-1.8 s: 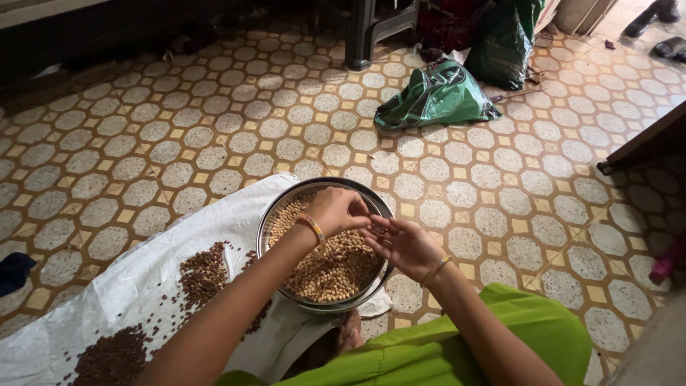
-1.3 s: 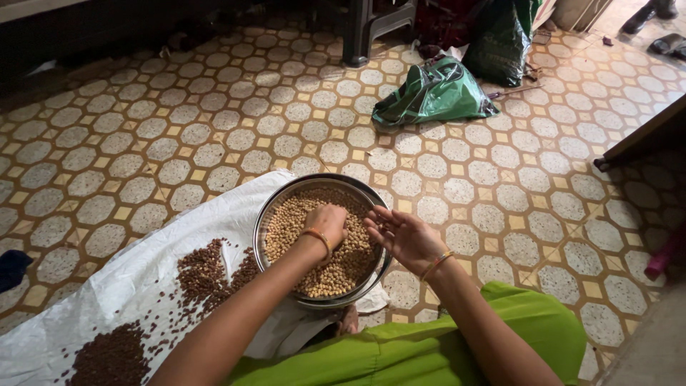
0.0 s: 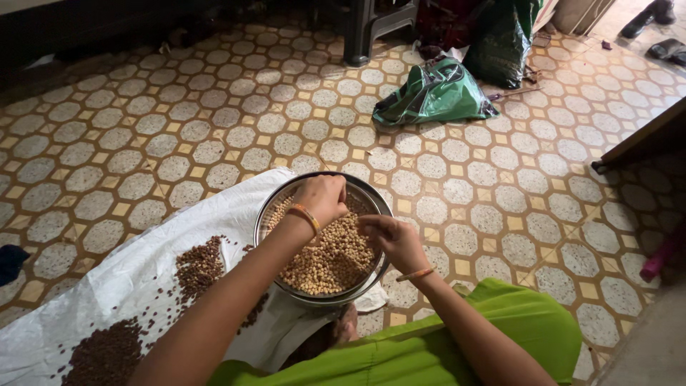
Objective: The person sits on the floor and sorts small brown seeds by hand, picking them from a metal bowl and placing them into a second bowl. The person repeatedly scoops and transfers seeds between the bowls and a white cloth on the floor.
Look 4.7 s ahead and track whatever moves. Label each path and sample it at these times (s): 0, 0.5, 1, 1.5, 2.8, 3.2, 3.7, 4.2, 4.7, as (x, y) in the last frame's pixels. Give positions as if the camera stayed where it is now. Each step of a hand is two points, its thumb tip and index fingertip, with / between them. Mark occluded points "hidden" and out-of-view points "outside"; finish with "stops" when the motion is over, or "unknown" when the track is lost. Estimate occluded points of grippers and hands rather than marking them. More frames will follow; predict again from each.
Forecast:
handful of dark brown seeds: hidden (393, 224) (399, 221) (395, 220) (375, 236) stops
left hand: (343, 206)/(339, 200) (360, 215)/(354, 216) (358, 244)/(351, 236) (363, 246)/(360, 241) (312, 229)/(311, 227) (325, 225)/(322, 223) (309, 251)/(306, 246) (313, 243)/(311, 238) (309, 244)/(306, 245)
right hand: (367, 232)/(358, 220) (392, 209)/(377, 208) (404, 205)/(389, 203) (401, 205)/(386, 203) (375, 218)/(362, 218) (373, 221)/(357, 223) stops

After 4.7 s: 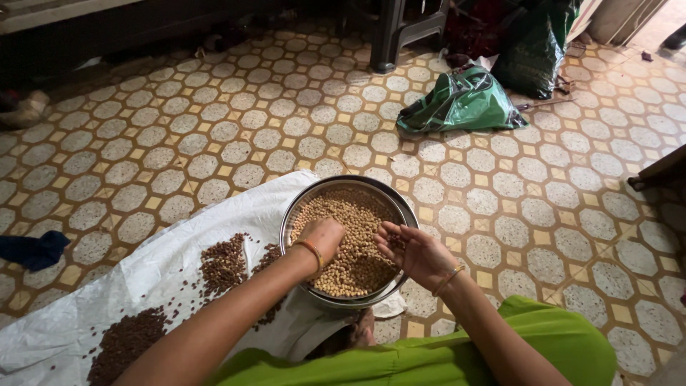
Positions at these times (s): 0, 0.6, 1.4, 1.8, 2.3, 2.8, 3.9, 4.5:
left hand: (333, 247)/(330, 247) (341, 243)/(338, 241) (355, 248)/(350, 241) (372, 238)/(364, 232) (363, 239)/(362, 237) (364, 233)/(363, 225) (355, 242)/(356, 245) (364, 238)/(358, 237)

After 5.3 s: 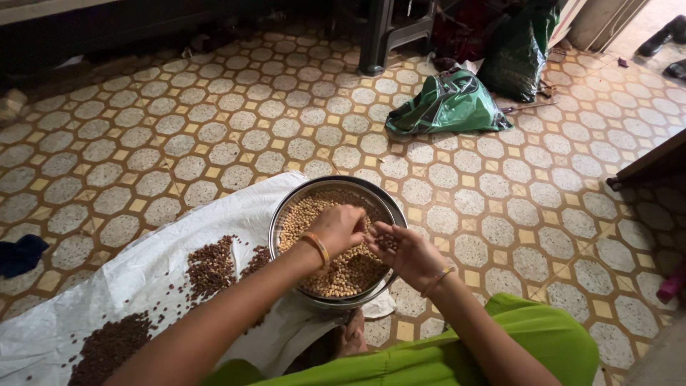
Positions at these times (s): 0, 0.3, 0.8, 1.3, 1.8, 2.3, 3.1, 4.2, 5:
left hand: (361, 235)/(356, 232) (342, 245)/(340, 244) (338, 258)/(336, 254) (333, 261)/(332, 258) (366, 233)/(361, 229) (349, 258)/(345, 252) (363, 244)/(358, 237) (358, 261)/(355, 253) (357, 239)/(353, 238)
right hand: (390, 226)/(373, 229) (394, 224)/(376, 227) (397, 225)/(377, 225) (396, 226)/(378, 226) (388, 232)/(373, 236) (399, 224)/(381, 222) (396, 224)/(380, 223) (400, 221)/(383, 219) (395, 225)/(376, 226)

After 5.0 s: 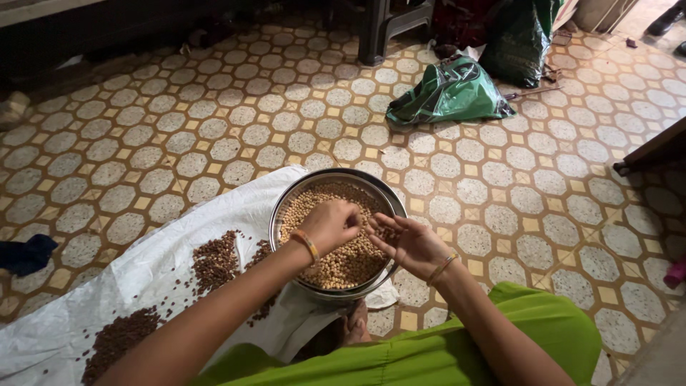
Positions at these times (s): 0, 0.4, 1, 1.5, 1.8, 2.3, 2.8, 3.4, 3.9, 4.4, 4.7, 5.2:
handful of dark brown seeds: (388, 235) (390, 233) (391, 233) (391, 234) (392, 233) (389, 237) (397, 231) (393, 233) (392, 234) (380, 248) (383, 241) (385, 236)
left hand: (357, 232)/(352, 231) (335, 252)/(335, 249) (340, 259)/(338, 255) (357, 242)/(352, 241) (352, 251)/(350, 249) (377, 226)/(373, 219) (348, 242)/(348, 241) (347, 250)/(342, 245) (338, 264)/(339, 257) (362, 241)/(358, 239) (328, 262)/(330, 262) (333, 267)/(328, 261)
right hand: (394, 217)/(375, 219) (395, 217)/(377, 217) (396, 217)/(377, 218) (396, 217)/(378, 219) (399, 215)/(380, 215) (389, 217)/(381, 223) (404, 214)/(384, 213) (397, 216)/(378, 216) (395, 218)/(378, 218) (380, 226)/(365, 233) (387, 222)/(368, 223) (390, 219)/(371, 220)

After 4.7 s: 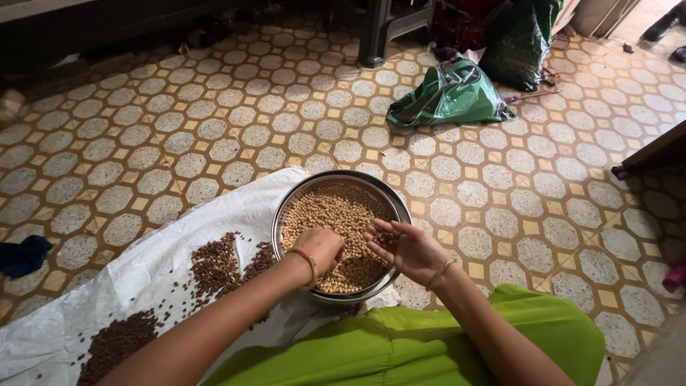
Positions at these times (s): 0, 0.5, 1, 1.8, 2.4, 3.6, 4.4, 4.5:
handful of dark brown seeds: (386, 239) (388, 234) (389, 236) (388, 236) (381, 243) hidden (395, 227) (394, 227)
left hand: (330, 260)/(332, 260) (335, 265)/(331, 260) (337, 266)/(331, 263) (329, 262)/(331, 259) (359, 243)/(355, 240) (382, 239)/(372, 235) (343, 259)/(342, 255) (344, 251)/(344, 246)
right hand: (391, 221)/(371, 222) (393, 218)/(374, 218) (393, 218)/(375, 218) (393, 219)/(375, 219) (386, 224)/(368, 228) (388, 218)/(373, 228) (407, 209)/(383, 210) (408, 209)/(383, 211)

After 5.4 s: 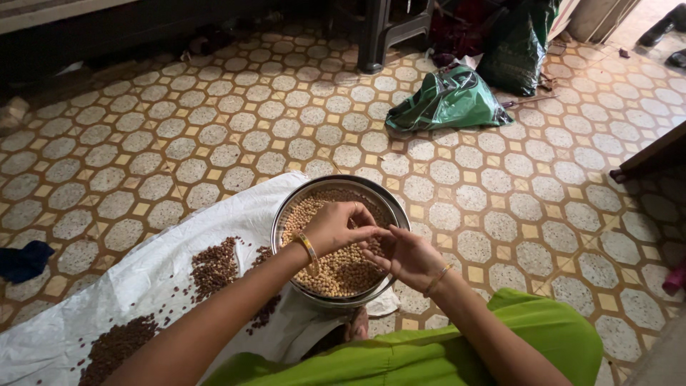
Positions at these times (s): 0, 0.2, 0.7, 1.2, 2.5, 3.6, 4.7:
handful of dark brown seeds: (379, 247) (377, 248) (383, 243) (385, 243) (388, 238) (390, 236) (392, 234)
left hand: (374, 233)/(370, 228) (365, 231)/(362, 229) (329, 247)/(328, 247) (328, 239)/(328, 238) (352, 256)/(348, 253) (356, 261)/(353, 257) (276, 232)/(267, 230)
right hand: (390, 225)/(371, 232) (386, 226)/(367, 233) (392, 224)/(371, 228) (394, 224)/(373, 226) (397, 220)/(376, 222) (398, 218)/(378, 219) (403, 215)/(381, 218)

